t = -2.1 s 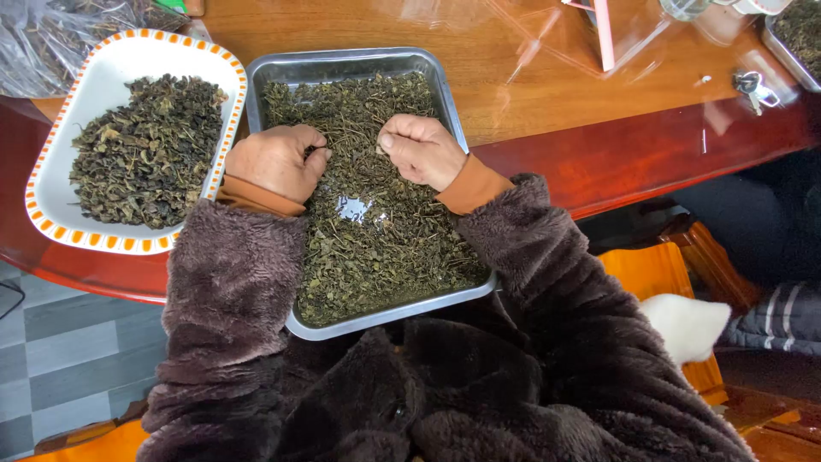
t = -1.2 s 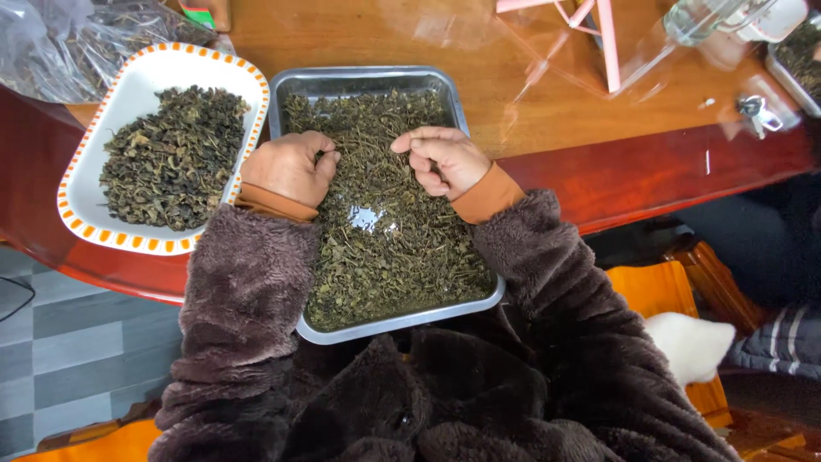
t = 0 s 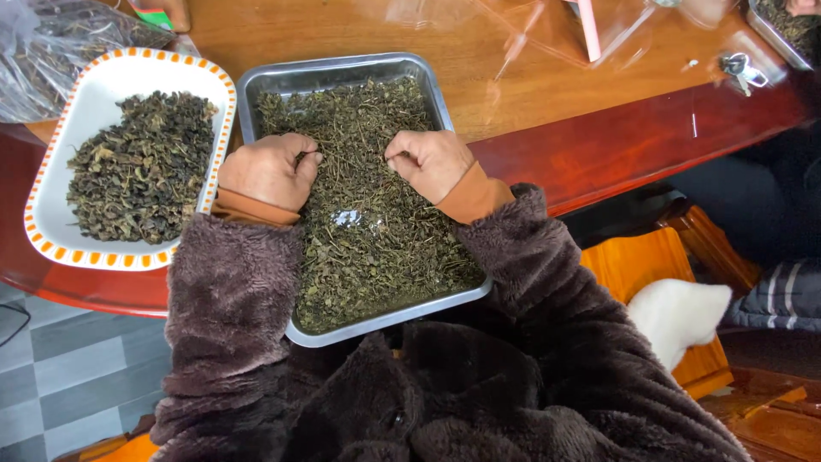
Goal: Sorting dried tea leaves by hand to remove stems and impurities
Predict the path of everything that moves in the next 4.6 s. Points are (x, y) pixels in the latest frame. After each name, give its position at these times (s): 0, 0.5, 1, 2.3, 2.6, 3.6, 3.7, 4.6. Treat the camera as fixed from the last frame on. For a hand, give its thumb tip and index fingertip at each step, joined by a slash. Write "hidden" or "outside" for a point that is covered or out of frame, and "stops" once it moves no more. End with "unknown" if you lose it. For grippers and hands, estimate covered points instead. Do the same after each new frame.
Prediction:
small bunch of dried tea leaves: hidden hidden hidden hidden hidden (356, 229) (357, 226) (366, 276)
left hand: (313, 154)/(313, 146) (312, 154)/(314, 147) (311, 156)/(315, 149) (313, 159)/(314, 150) (313, 159)/(312, 152) (336, 197)/(354, 182) (334, 194)/(354, 179) (363, 221)/(384, 215)
right hand: (395, 156)/(386, 152) (382, 170)/(374, 174) (374, 188)/(372, 186) (405, 174)/(406, 172) (413, 207)/(411, 202) (391, 163)/(361, 169) (389, 173)/(357, 177) (390, 299)/(353, 267)

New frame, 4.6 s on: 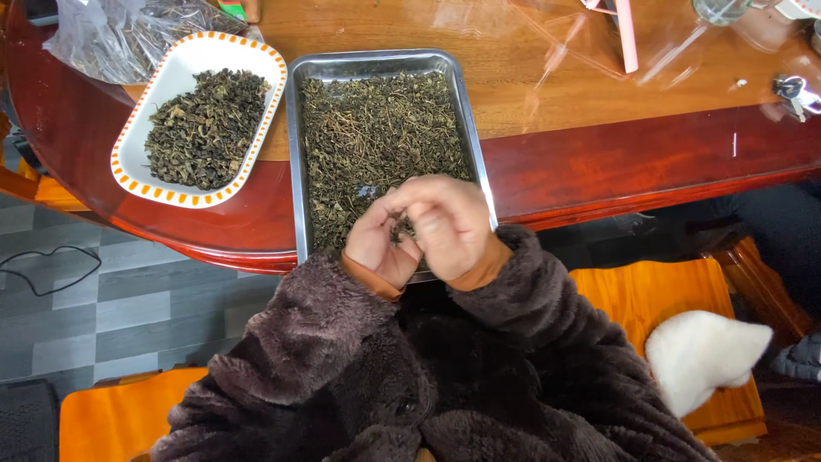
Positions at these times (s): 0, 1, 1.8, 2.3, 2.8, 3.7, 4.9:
white dish with orange-striped rim: (200, 119) (200, 119) (200, 119) (199, 120) (192, 126) (209, 157) (210, 157)
metal tray of tea leaves: (390, 166) (390, 166) (390, 166) (384, 173) (387, 176) (363, 152) (363, 152)
left hand: (397, 179)/(415, 170) (127, 85)/(120, 60) (136, 208)/(90, 189) (148, 178)/(113, 156) (166, 188)/(122, 163) (188, 225)/(138, 202) (332, 263)/(335, 256)
right hand: (422, 210)/(389, 195) (519, 159)/(496, 171) (516, 210)/(518, 221) (471, 246)/(492, 285) (474, 241)/(505, 259) (491, 165)/(509, 176) (366, 246)/(350, 229)

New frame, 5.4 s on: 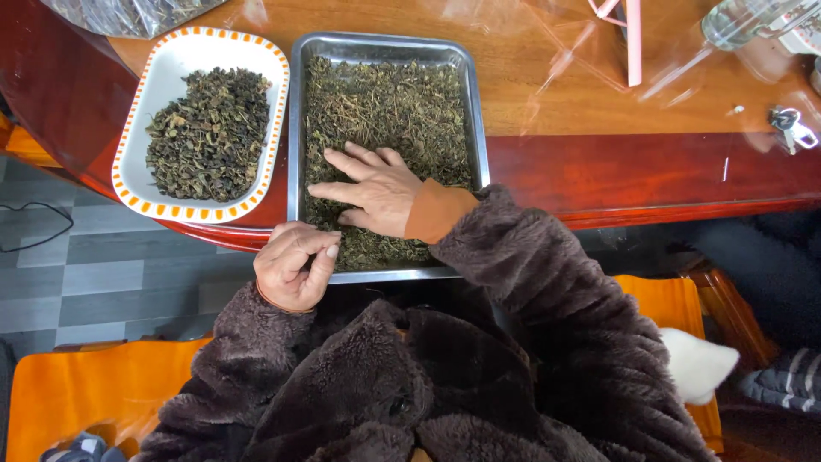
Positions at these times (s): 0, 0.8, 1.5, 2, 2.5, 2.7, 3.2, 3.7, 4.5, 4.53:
left hand: (333, 245)/(339, 239) (334, 150)/(342, 150) (345, 151)/(352, 147) (395, 179)/(386, 157) (388, 171)/(389, 167) (392, 158)/(394, 160) (351, 93)/(354, 93) (366, 100)/(369, 95) (384, 107)/(384, 103) (384, 107)/(384, 104)
right hand: (344, 213)/(313, 186) (386, 152)/(380, 147) (440, 115)/(444, 116) (445, 115)/(460, 111) (440, 130)/(443, 126) (444, 131)/(447, 133) (452, 128)/(453, 124) (419, 142)/(418, 140) (403, 125)/(409, 131) (409, 121)/(414, 128)

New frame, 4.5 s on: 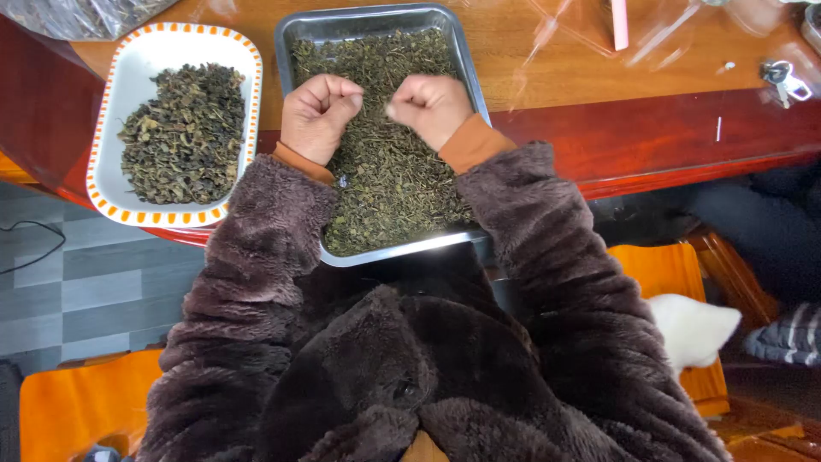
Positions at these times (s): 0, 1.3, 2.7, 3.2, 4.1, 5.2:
left hand: (361, 96)/(361, 92) (366, 120)/(364, 109) (357, 115)/(360, 106) (359, 115)/(362, 111) (353, 110)/(356, 104) (354, 173)/(349, 176)
right hand: (388, 108)/(394, 114) (444, 96)/(439, 85) (430, 99)/(413, 100) (397, 103)/(399, 99) (423, 71)/(420, 94) (418, 89)/(410, 100)

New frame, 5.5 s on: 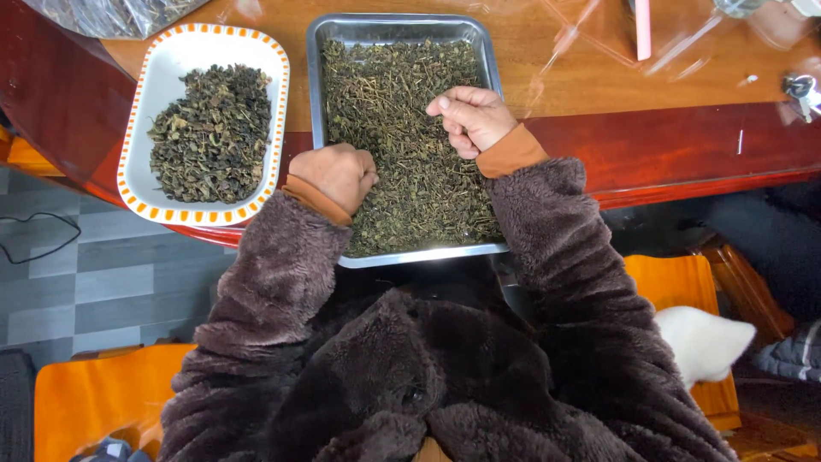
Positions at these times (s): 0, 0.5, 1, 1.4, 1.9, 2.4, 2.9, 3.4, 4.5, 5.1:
left hand: (371, 171)/(367, 177) (385, 162)/(395, 165) (386, 162)/(385, 166) (386, 149)/(388, 144) (374, 132)/(372, 138) (365, 132)/(363, 137) (358, 123)/(358, 130) (329, 103)/(328, 110) (342, 113)/(351, 100) (343, 113)/(351, 102)
right hand: (440, 100)/(432, 110) (437, 100)/(430, 110) (439, 100)/(432, 110) (438, 99)/(432, 107) (438, 104)/(435, 108) (443, 100)/(439, 107) (421, 117)/(410, 109) (432, 107)/(434, 113) (407, 92)/(413, 102) (451, 118)/(448, 119)

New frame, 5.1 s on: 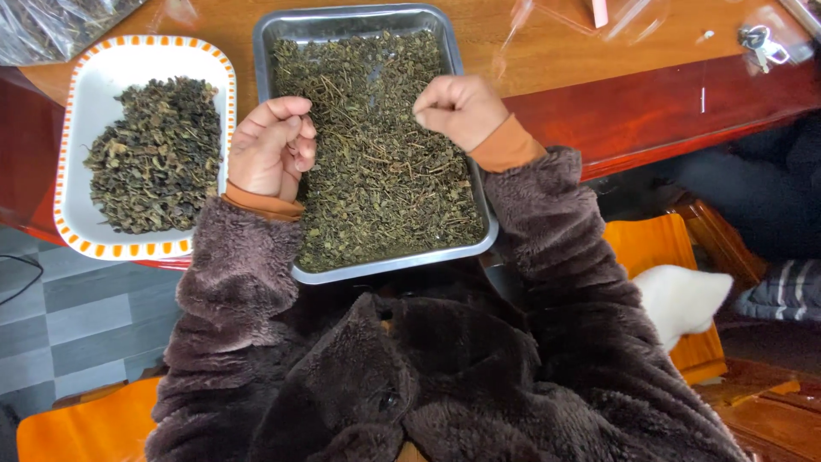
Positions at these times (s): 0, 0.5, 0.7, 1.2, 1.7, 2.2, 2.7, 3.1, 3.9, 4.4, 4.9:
small bunch of dried tea leaves: hidden hidden (408, 114) (430, 126) (433, 133) hidden hidden hidden (400, 117) (414, 124) (428, 131)
right hand: (415, 111)/(412, 112) (404, 117)/(399, 119) (409, 105)/(407, 117) (414, 101)/(413, 108) (412, 120)/(403, 105) (407, 100)/(408, 125) (394, 122)/(379, 112) (405, 130)/(401, 132) (397, 102)/(405, 120) (394, 125)/(392, 126) (400, 110)/(407, 117)

